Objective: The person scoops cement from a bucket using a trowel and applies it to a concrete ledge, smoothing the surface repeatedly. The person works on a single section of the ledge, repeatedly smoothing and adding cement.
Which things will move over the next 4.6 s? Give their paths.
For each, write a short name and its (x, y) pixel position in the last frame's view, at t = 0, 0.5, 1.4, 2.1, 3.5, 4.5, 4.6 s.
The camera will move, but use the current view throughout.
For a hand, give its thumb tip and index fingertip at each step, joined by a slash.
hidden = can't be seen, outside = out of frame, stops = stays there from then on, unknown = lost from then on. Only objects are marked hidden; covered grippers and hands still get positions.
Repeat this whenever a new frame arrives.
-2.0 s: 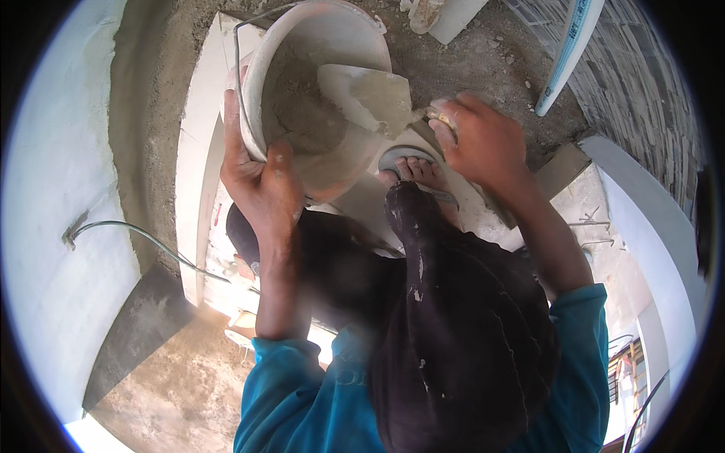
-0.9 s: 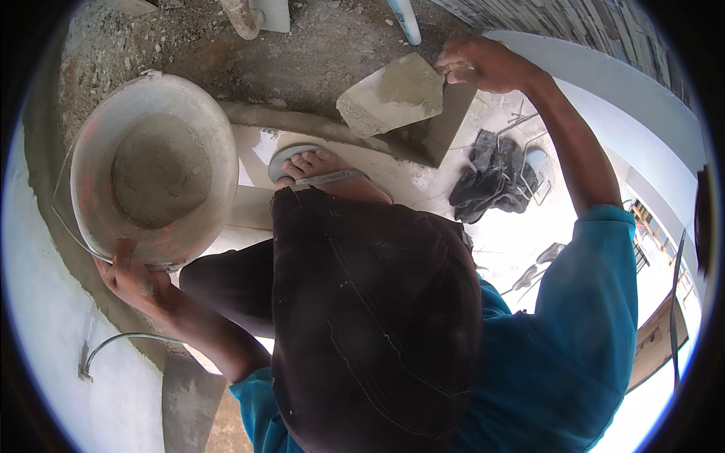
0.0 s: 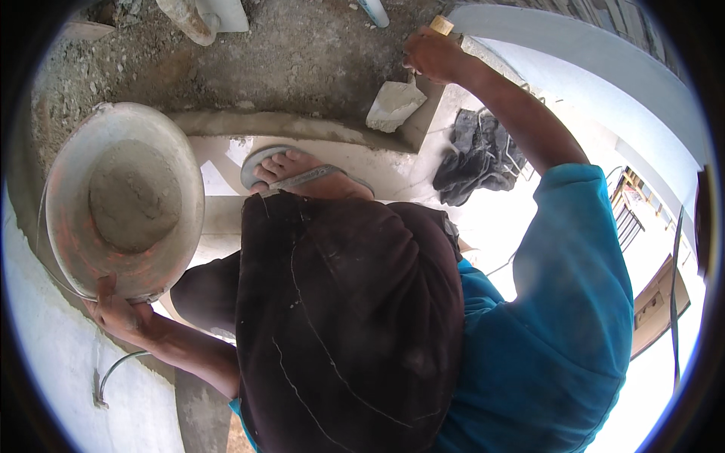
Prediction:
steel trowel with wooden handle: (398, 104) (396, 115) (404, 139) (402, 110) (372, 139) (376, 141) (379, 142)
right hand: (421, 67)/(412, 68) (420, 87)/(421, 85) (449, 130)/(451, 123) (449, 83)/(442, 79) (419, 151)/(423, 136) (419, 146)/(422, 138) (422, 151)/(425, 142)

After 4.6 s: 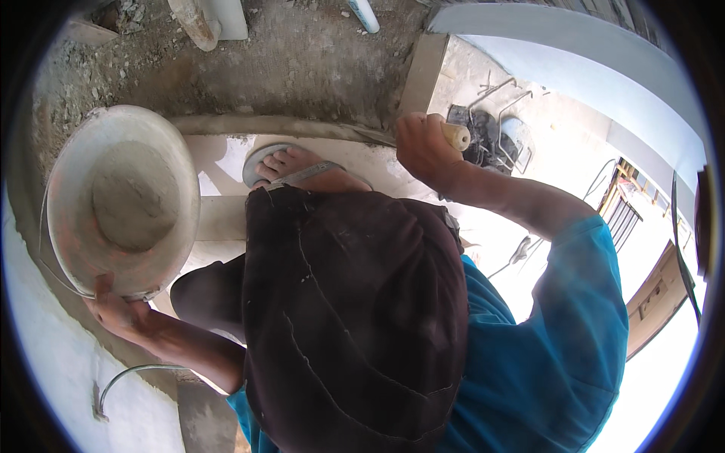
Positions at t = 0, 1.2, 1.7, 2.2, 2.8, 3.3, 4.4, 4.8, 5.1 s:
steel trowel with wooden handle: (376, 135) (150, 161) hidden (99, 79) hidden (134, 128) (112, 76) (55, 172) (88, 171)
pale orange bucket with a little cement: (123, 204) (102, 160) hidden hidden (114, 238) (113, 235) (193, 370) (229, 336) (236, 332)
left hand: (104, 271)/(83, 257) (106, 221)/(98, 213) (124, 135)/(115, 123) (115, 194)/(115, 176) (123, 244)/(101, 236) (117, 231)/(93, 228) (222, 345)/(217, 349) (263, 317)/(263, 310) (271, 308)/(270, 302)
right hand: (418, 141)/(421, 133) (198, 127)/(196, 111) unknown

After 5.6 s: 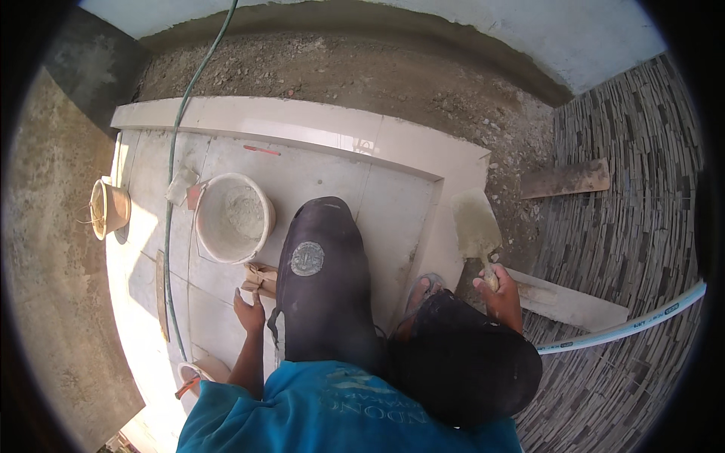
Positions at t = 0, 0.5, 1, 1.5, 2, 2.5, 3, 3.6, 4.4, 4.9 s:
steel trowel with wooden handle: (477, 229) (474, 230) (582, 171) (528, 198) (449, 192) (380, 199) (333, 303) (82, 265) (88, 160) (98, 103)
left hand: (254, 292)/(235, 288) (266, 322)/(251, 312) (261, 323)/(252, 325) (267, 271)/(256, 278) (336, 250)/(329, 234) (304, 356)/(300, 340) (259, 432)/(257, 424) (211, 427)/(213, 422) (95, 283)/(102, 293) (116, 231)/(128, 255)
right hand: (477, 284)/(483, 278) (479, 276)/(483, 273) (585, 234)/(581, 228) (586, 241)/(561, 241) (519, 226)/(487, 228) (395, 245)/(397, 255) (350, 339)/(359, 343) (75, 311)/(85, 319) (71, 197)/(79, 196) (81, 109)/(86, 116)

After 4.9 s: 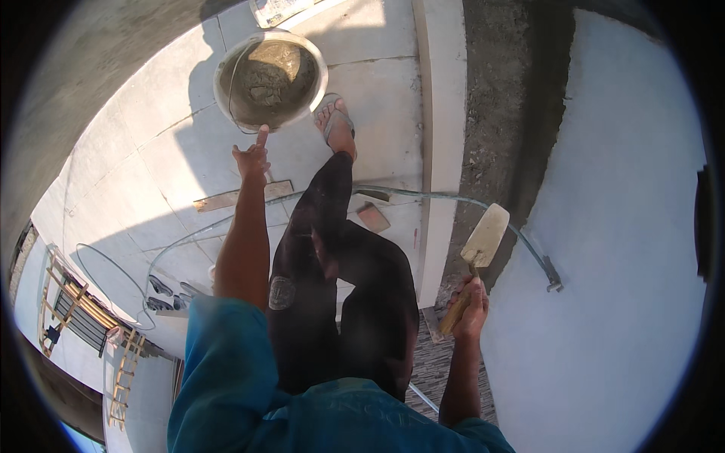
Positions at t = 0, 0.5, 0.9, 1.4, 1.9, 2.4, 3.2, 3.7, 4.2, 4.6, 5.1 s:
steel trowel with wooden handle: (484, 240) (544, 159) (515, 63) (471, 18) (455, 12) (453, 10) (465, 9) (457, 3) (459, 2) (466, 1) (469, 16)
tan bucket with darker mortar: (271, 82) (265, 76) (263, 54) (311, 32) (373, 46) (355, 46) (351, 46) (355, 45) (358, 45) (357, 44) (346, 42)
left hand: (263, 131)/(243, 148) (243, 114)/(245, 120) (221, 99)/(223, 99) (261, 39)/(245, 45) (329, 28)/(311, 27) (309, 26)/(292, 32) (310, 25)/(287, 31) (313, 26)/(291, 27) (316, 26)/(295, 25) (315, 20)/(292, 23) (301, 12)/(282, 28)
right hand: (478, 281)/(465, 280) (544, 198)/(532, 201) (512, 93)/(506, 98) (470, 38)/(462, 41) (455, 30)/(449, 34) (451, 28)/(447, 30) (467, 31)/(459, 33) (456, 19)/(451, 22) (458, 18)/(452, 21) (467, 21)/(460, 23) (468, 49)/(464, 49)

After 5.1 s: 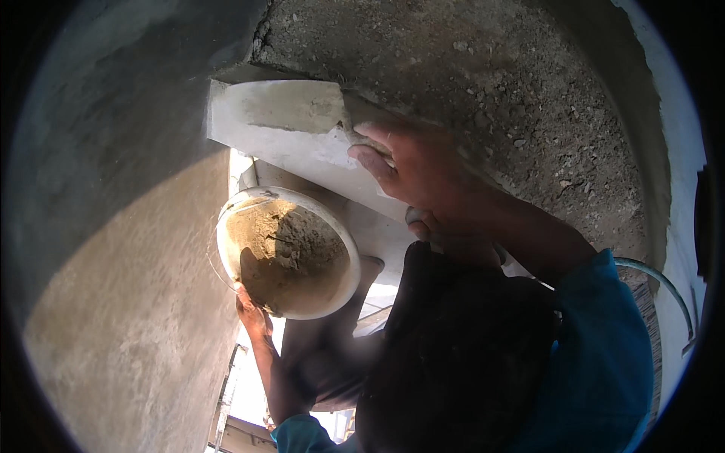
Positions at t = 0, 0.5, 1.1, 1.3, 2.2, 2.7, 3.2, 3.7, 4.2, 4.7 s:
steel trowel with wooden handle: (292, 106) (340, 76) (279, 203) (281, 96) (290, 55) (269, 59) (243, 164) (296, 55) (262, 81) (312, 50)
right hand: (356, 157)/(366, 137) (370, 117)/(377, 106) (360, 227)/(362, 208) (345, 157)/(352, 132) (324, 79)/(330, 70) (310, 90)/(315, 77) (326, 163)/(325, 145) (327, 81)/(335, 67) (319, 116)/(324, 104) (344, 85)/(354, 72)

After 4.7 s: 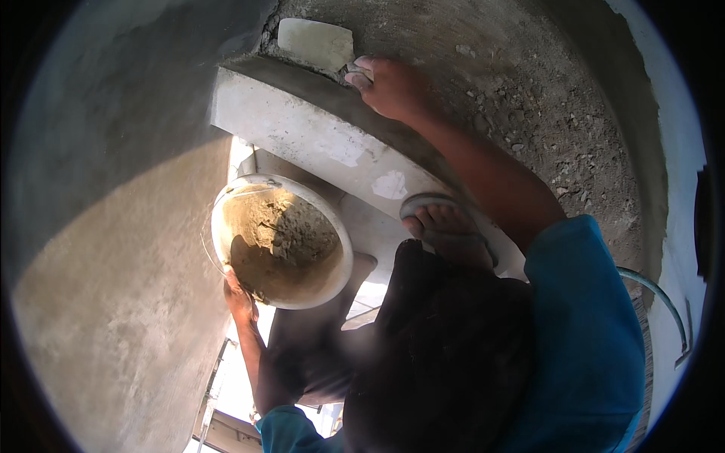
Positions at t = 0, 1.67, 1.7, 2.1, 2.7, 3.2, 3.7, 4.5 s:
steel trowel with wooden handle: (318, 44) (330, 107) (349, 86) (383, 89) (410, 123) (285, 242) (370, 82) (381, 114)
left hand: (228, 267)/(241, 265) (219, 261)/(237, 267) (219, 262)/(236, 268) (217, 262)/(231, 260) stops
right hand: (347, 79)/(357, 68) (383, 178)/(384, 156) (397, 152)/(401, 134) (418, 125)/(422, 112) (448, 174)/(453, 158) (359, 249)/(352, 228) (401, 119)/(406, 106) (420, 174)/(425, 152)

